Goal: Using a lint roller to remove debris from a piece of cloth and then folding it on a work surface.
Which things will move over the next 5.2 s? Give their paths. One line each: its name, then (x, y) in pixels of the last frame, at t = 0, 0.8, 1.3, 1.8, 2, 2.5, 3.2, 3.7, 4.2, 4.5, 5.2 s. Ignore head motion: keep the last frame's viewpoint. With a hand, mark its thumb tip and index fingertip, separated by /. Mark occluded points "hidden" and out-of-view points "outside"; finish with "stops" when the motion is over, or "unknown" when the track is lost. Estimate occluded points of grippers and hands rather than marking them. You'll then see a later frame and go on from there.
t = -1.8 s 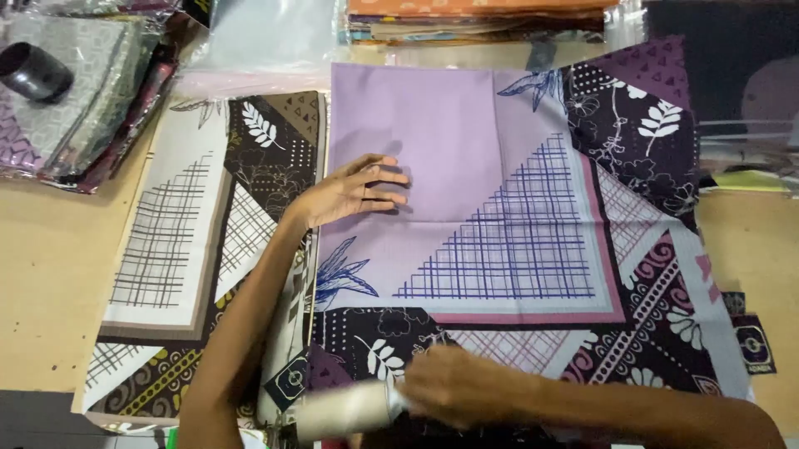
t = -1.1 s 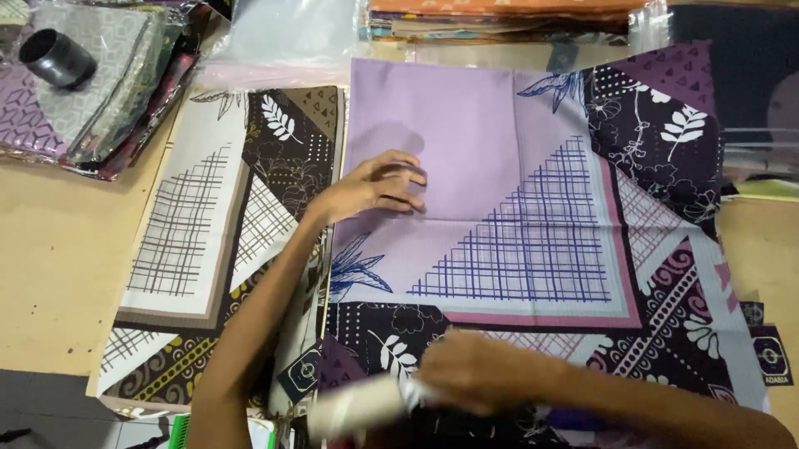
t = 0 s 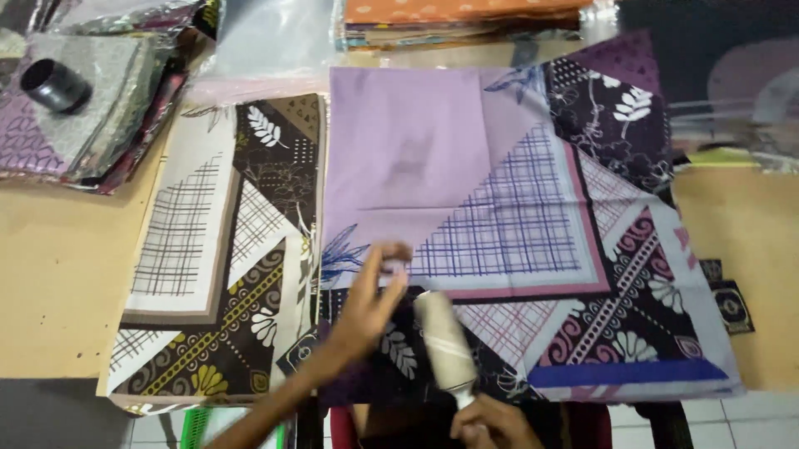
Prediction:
white lint roller: (449, 352) (695, 350) (470, 257) (648, 225) (506, 266) (691, 237) (684, 242) (600, 274) (562, 326) (693, 321) (697, 364)
left hand: (406, 275)/(411, 252) (422, 327)/(410, 277) (425, 234)/(418, 187) (433, 251)/(422, 193) (439, 272)/(430, 200) (439, 277)/(431, 204) (437, 277)/(431, 205) (438, 280)/(434, 209) (468, 346)/(481, 264) (467, 349)/(482, 263) (441, 380)/(437, 300)
right hand: (466, 424)/(458, 436) (680, 407)/(660, 397) (480, 316)/(472, 300) (631, 283)/(627, 270) (518, 334)/(512, 313) (679, 288)/(673, 277) (676, 295)/(670, 283) (606, 328)/(594, 322) (570, 393)/(562, 377) (678, 383)/(670, 362) (685, 427)/(671, 406)

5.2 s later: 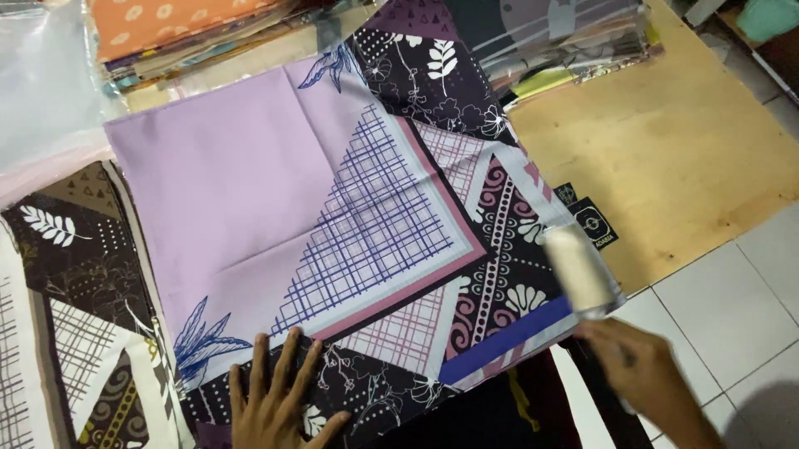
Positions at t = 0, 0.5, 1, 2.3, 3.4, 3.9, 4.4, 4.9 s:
white lint roller: (582, 281) (543, 302) (526, 244) (524, 191) (234, 364) (250, 414) (268, 445) outside
left hand: (357, 416)/(318, 339) (354, 415)/(318, 339) (348, 337)/(308, 265) (336, 303)/(301, 232) (179, 242)/(194, 224) (176, 251)/(195, 219) stops
right hand: (590, 343)/(574, 329) (564, 369)/(554, 358) (540, 311)/(526, 304) (532, 252)/(543, 235) (289, 352)/(280, 340) (295, 362)/(293, 373) (316, 398)/(303, 390) (321, 411)/(308, 408)

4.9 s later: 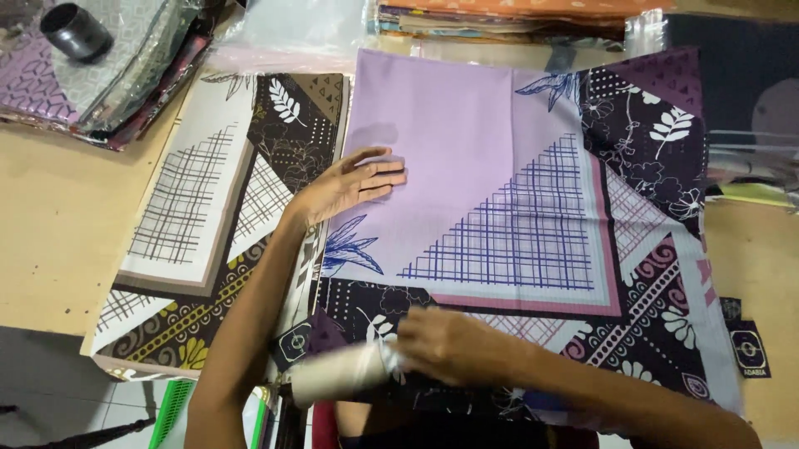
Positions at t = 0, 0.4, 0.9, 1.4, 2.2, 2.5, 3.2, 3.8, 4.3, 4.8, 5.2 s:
white lint roller: (351, 370) (357, 413) (361, 399) (390, 276) (454, 343) (463, 377) (530, 380) (626, 317) (646, 263) (564, 268) (636, 253)
left hand: (375, 170)/(392, 152) (376, 171)/(394, 151) (379, 170)/(394, 149) (411, 202)/(425, 175) (387, 308)/(388, 260) (407, 341)/(402, 287) (421, 349)/(410, 283) (468, 319)/(461, 249) (489, 268)/(484, 196) stops
right hand: (407, 360)/(398, 351) (405, 402)/(391, 386) (405, 399)/(389, 381) (438, 291)/(430, 274) (450, 414)/(437, 399) (467, 436)/(456, 439) (550, 442)/(517, 436) (633, 374)/(621, 366) (633, 311)/(652, 300) (564, 314)/(575, 301) (622, 306)/(640, 293)

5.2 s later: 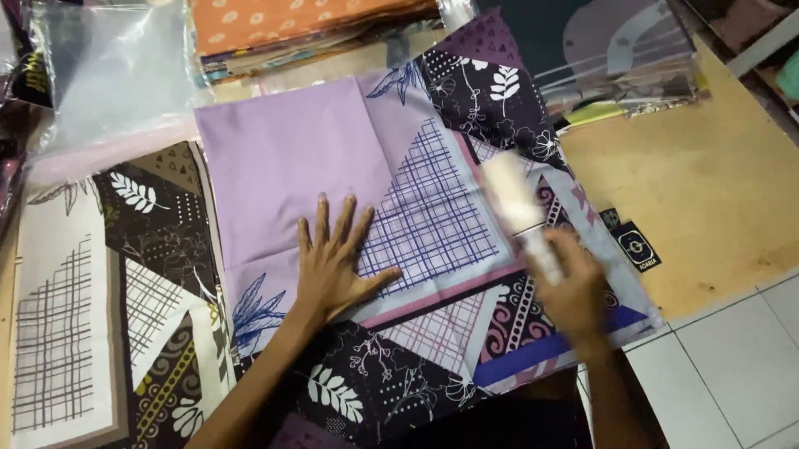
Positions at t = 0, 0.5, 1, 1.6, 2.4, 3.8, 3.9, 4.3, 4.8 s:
white lint roller: (517, 207) (581, 210) (607, 239) (620, 259) (561, 325) (493, 213) (443, 209) (393, 237) (428, 404)
left hand: (403, 278)/(373, 207) (415, 289)/(392, 211) (450, 350)/(434, 254) (451, 350)/(436, 255) (450, 348)/(436, 255) (399, 267)/(379, 213) (390, 257)/(377, 204) (382, 191)/(384, 156) (386, 205)/(386, 165)
right hand: (525, 257)/(533, 241) (582, 257)/(595, 246) (604, 285)/(619, 267) (619, 304)/(637, 293) (572, 383)/(589, 367) (498, 264)/(512, 256) (478, 244)/(481, 232) (431, 239)/(426, 220) (470, 382)/(457, 367)

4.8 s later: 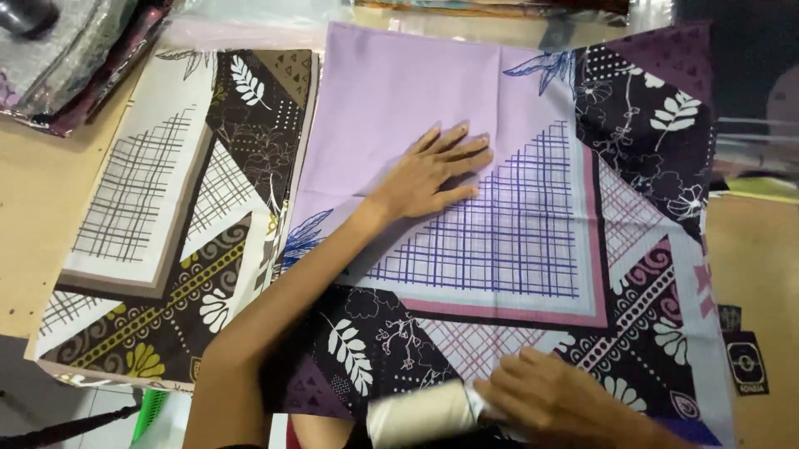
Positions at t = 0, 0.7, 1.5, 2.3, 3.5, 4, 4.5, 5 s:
white lint roller: (434, 410) (448, 378) (407, 243) (327, 297) (333, 265) (300, 359) (327, 413) (322, 375)
left hand: (478, 193)/(496, 153) (477, 191)/(492, 153) (415, 126)/(419, 113) (340, 130)/(357, 118) (341, 136)/(360, 125) (347, 148)/(359, 124) (371, 152)/(367, 144) (372, 152)/(370, 142)
right hand: (486, 412)/(479, 390) (496, 379)/(502, 376) (447, 275)/(443, 251) (382, 298)/(369, 289) (384, 286)/(373, 262) (366, 355)/(360, 345) (365, 403)/(365, 397) (379, 378)/(376, 364)

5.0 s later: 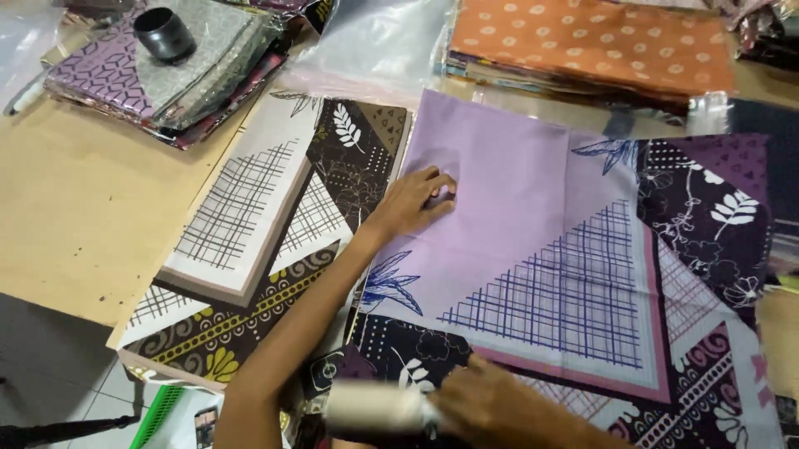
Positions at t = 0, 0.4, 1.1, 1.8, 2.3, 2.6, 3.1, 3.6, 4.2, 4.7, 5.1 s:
white lint roller: (386, 409) (452, 360) outside outside outside outside outside (571, 334) (659, 334) (701, 313) (451, 278)
left hand: (453, 203)/(451, 194) (449, 230)/(450, 196) (451, 384)/(458, 328) (458, 394)/(463, 326) (455, 393)/(461, 326) (453, 400)/(459, 325) (457, 405)/(461, 326) (516, 322)/(529, 262) (510, 329)/(523, 257) (512, 305)/(517, 245) (454, 188)/(470, 193)
right hand: (442, 421)/(441, 406) (505, 437)/(496, 403) outside outside outside outside outside (575, 390)/(594, 373) (658, 389)/(680, 378) (694, 379)/(718, 367) (500, 301)/(490, 281)

